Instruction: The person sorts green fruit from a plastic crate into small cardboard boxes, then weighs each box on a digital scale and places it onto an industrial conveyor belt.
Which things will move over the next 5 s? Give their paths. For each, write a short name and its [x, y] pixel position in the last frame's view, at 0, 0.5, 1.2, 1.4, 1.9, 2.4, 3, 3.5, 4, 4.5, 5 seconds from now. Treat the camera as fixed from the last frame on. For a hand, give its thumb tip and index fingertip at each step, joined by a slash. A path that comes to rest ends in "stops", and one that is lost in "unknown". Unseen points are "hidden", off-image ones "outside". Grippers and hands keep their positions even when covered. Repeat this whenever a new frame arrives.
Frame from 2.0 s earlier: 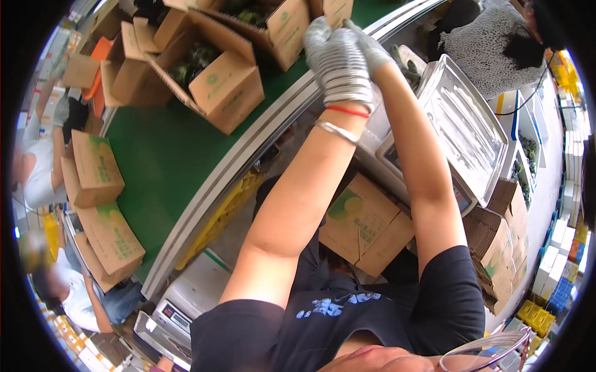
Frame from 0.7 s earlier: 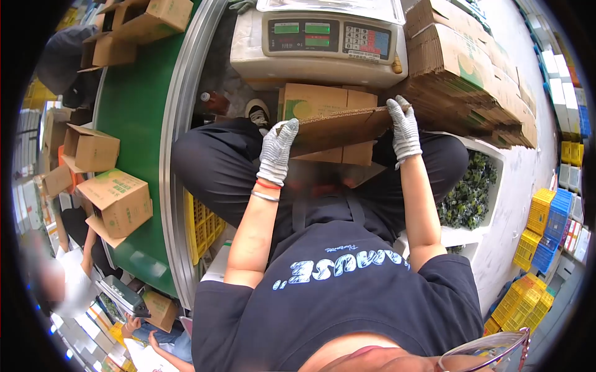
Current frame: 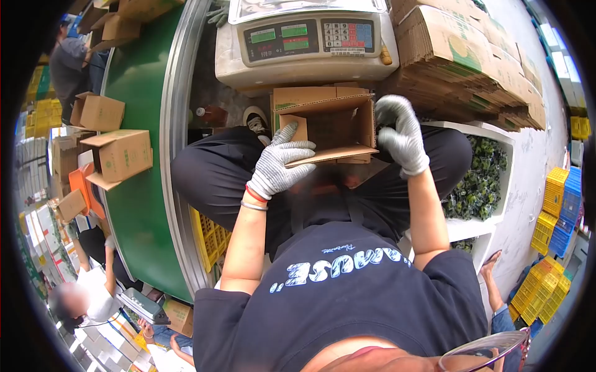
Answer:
small cardboard box with green print: [328, 128] [329, 148] [389, 131] [381, 123] [397, 133] [439, 158] hidden hidden hidden hidden [407, 141]
plastic-wrapped green fruit: hidden hidden hidden hidden [432, 256] [386, 134] hidden hidden hidden hidden hidden
plastic-wrapped green fruit: hidden hidden hidden hidden hidden hidden [472, 185] hidden hidden hidden [363, 157]
plastic-wrapped green fruit: hidden hidden hidden hidden hidden hidden hidden hidden hidden [436, 186] [473, 188]
left hand: [310, 168]/[311, 153] [289, 143]/[256, 118] [298, 107]/[303, 81] [311, 97]/[329, 82] [340, 115]/[330, 72] [371, 116]/[391, 118] unknown
right hand: [365, 138]/[375, 99] [354, 143]/[355, 101] [353, 122]/[376, 97] [460, 172]/[472, 168] [430, 251]/[438, 264] [470, 189]/[486, 172] [463, 182]/[481, 178] [447, 244]/[449, 242] [434, 182]/[451, 174] [428, 190]/[441, 184] [463, 187]/[472, 177]

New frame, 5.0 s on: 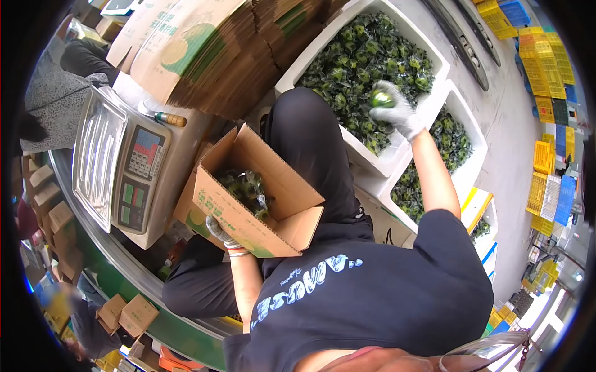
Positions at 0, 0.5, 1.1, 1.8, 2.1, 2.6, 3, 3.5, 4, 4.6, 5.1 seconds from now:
small cardboard box with green print: [254, 195] [243, 187] [244, 174] [248, 191] [250, 195] [229, 207] [145, 214] [66, 192] [78, 176] stops
plastic-wrapped green fruit: [261, 212] [267, 223] hidden hidden hidden hidden hidden hidden hidden hidden hidden
plastic-wrapped green fruit: [382, 98] [244, 180] [246, 164] hidden hidden hidden hidden hidden hidden hidden hidden
plastic-wrapped green fruit: hidden hidden [391, 87] [249, 181] [264, 193] [213, 188] [128, 214] [62, 209] stops
plastic-wrapped green fruit: hidden hidden hidden [373, 91] [389, 79] [268, 214] [181, 202] [58, 176] [66, 184] [62, 179] [187, 105]
left hand: [204, 221]/[220, 188] [209, 211]/[223, 184] [209, 206]/[220, 178] [202, 216]/[210, 187] [205, 221]/[216, 189] [191, 231]/[199, 196] [152, 265]/[136, 231] [64, 251]/[57, 233] [71, 255]/[68, 249] [76, 240]/[74, 233] [81, 247]/[78, 238]
right hand: [371, 112]/[371, 86] [402, 70]/[419, 55] [387, 91]/[393, 78] [369, 101]/[373, 89] [377, 95]/[378, 81] [240, 222]/[221, 170] [209, 259]/[175, 222] [109, 167]/[77, 138] [64, 149]/[43, 130] [58, 171]/[56, 169] [187, 106]/[177, 96]

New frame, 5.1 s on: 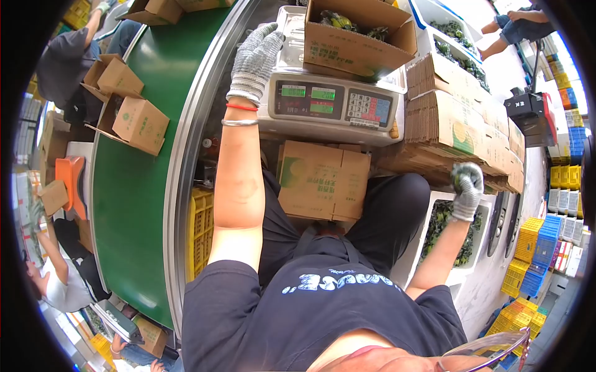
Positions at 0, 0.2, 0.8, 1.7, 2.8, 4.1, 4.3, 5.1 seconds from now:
small cardboard box with green print: [357, 39] [357, 39] [357, 39] [357, 39] [343, 32] outside stops
plastic-wrapped green fruit: [463, 177] [462, 211] hidden hidden hidden hidden hidden hidden
left hand: [277, 34]/[274, 27] [276, 37]/[278, 29] [315, 33]/[301, 8] [260, 25]/[238, 9] [292, 20]/[301, 21] [81, 228]/[52, 213] [183, 365]/outside [293, 174]/[286, 170]
right hand: [462, 176]/[466, 169] [455, 212]/[460, 208] [342, 17]/[338, 14] [400, 81]/[424, 53] [365, 77]/[393, 29] [296, 191]/[301, 168] [324, 190]/[342, 167] [346, 180]/[369, 166]

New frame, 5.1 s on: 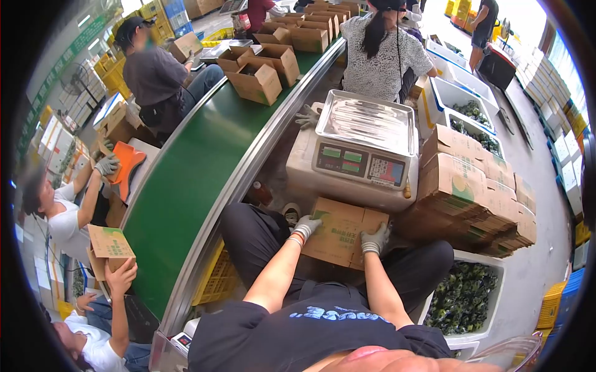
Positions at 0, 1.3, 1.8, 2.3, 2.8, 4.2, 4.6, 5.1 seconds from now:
small cardboard box with green print: [343, 232] [358, 225] [358, 230] [349, 236] [353, 231] [358, 233] [377, 234] [375, 245]
left hand: [321, 221]/[316, 219] [348, 249]/[352, 226] [343, 247]/[347, 235] [332, 230]/[318, 212] [335, 221]/[327, 206] [368, 247]/[373, 212] [373, 232]/[382, 204] [376, 245]/[378, 220]
right hand: [364, 231]/[385, 221] [370, 234]/[389, 208] [367, 251]/[374, 229] [366, 251]/[368, 221] [375, 229]/[390, 213] [435, 324]/[443, 324] [414, 337]/[421, 336] [406, 354]/[406, 354]

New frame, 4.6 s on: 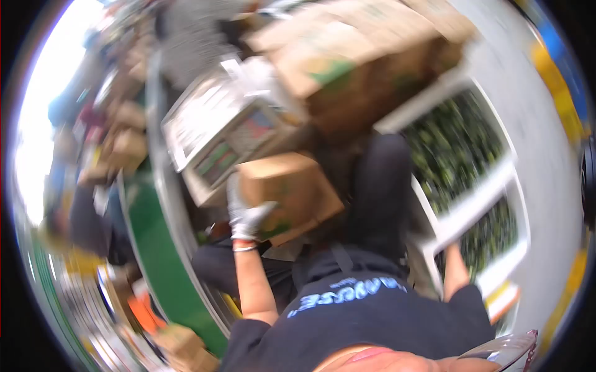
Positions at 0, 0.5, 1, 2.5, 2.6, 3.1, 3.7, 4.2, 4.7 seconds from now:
small cardboard box with green print: [287, 195] [307, 198] [295, 211] [305, 189] [305, 190] [309, 189] [307, 194] [301, 194] [304, 189]
left hand: [279, 201]/[257, 175] [299, 202]/[277, 182] [292, 199]/[274, 181] [272, 207]/[284, 196] [276, 207]/[287, 196] [278, 207]/[290, 196] [275, 211]/[286, 199] [271, 212]/[281, 200] [276, 205]/[284, 195]
right hand: [445, 216]/[451, 208] [450, 238]/[453, 234] [450, 249]/[459, 244] [422, 161]/[439, 140] [409, 159]/[428, 135] [410, 162]/[409, 142] [403, 160]/[410, 141] [414, 165]/[423, 154] [451, 148]/[443, 134]

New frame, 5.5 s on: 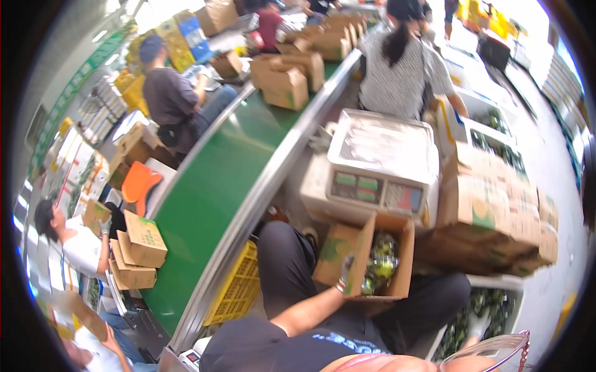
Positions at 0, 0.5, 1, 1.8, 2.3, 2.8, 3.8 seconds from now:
small cardboard box with green print: [380, 258] [380, 261] [383, 263] [369, 240] [400, 151] [396, 138] [396, 138]
plastic-wrapped green fruit: hidden hidden [486, 303] [369, 244] [411, 161] [403, 140] hidden
left hand: [351, 258]/[362, 258] [349, 258]/[363, 256] [351, 256]/[359, 256] [336, 233]/[360, 222] [344, 128]/[354, 115] [340, 121]/[341, 112] [364, 140]/[361, 124]
right hand: [470, 311]/[482, 306] [448, 318]/[462, 315] [478, 313]/[493, 301] [410, 285]/[426, 261] [412, 201]/[420, 178] [442, 153]/[449, 135] [404, 130]/[404, 126]

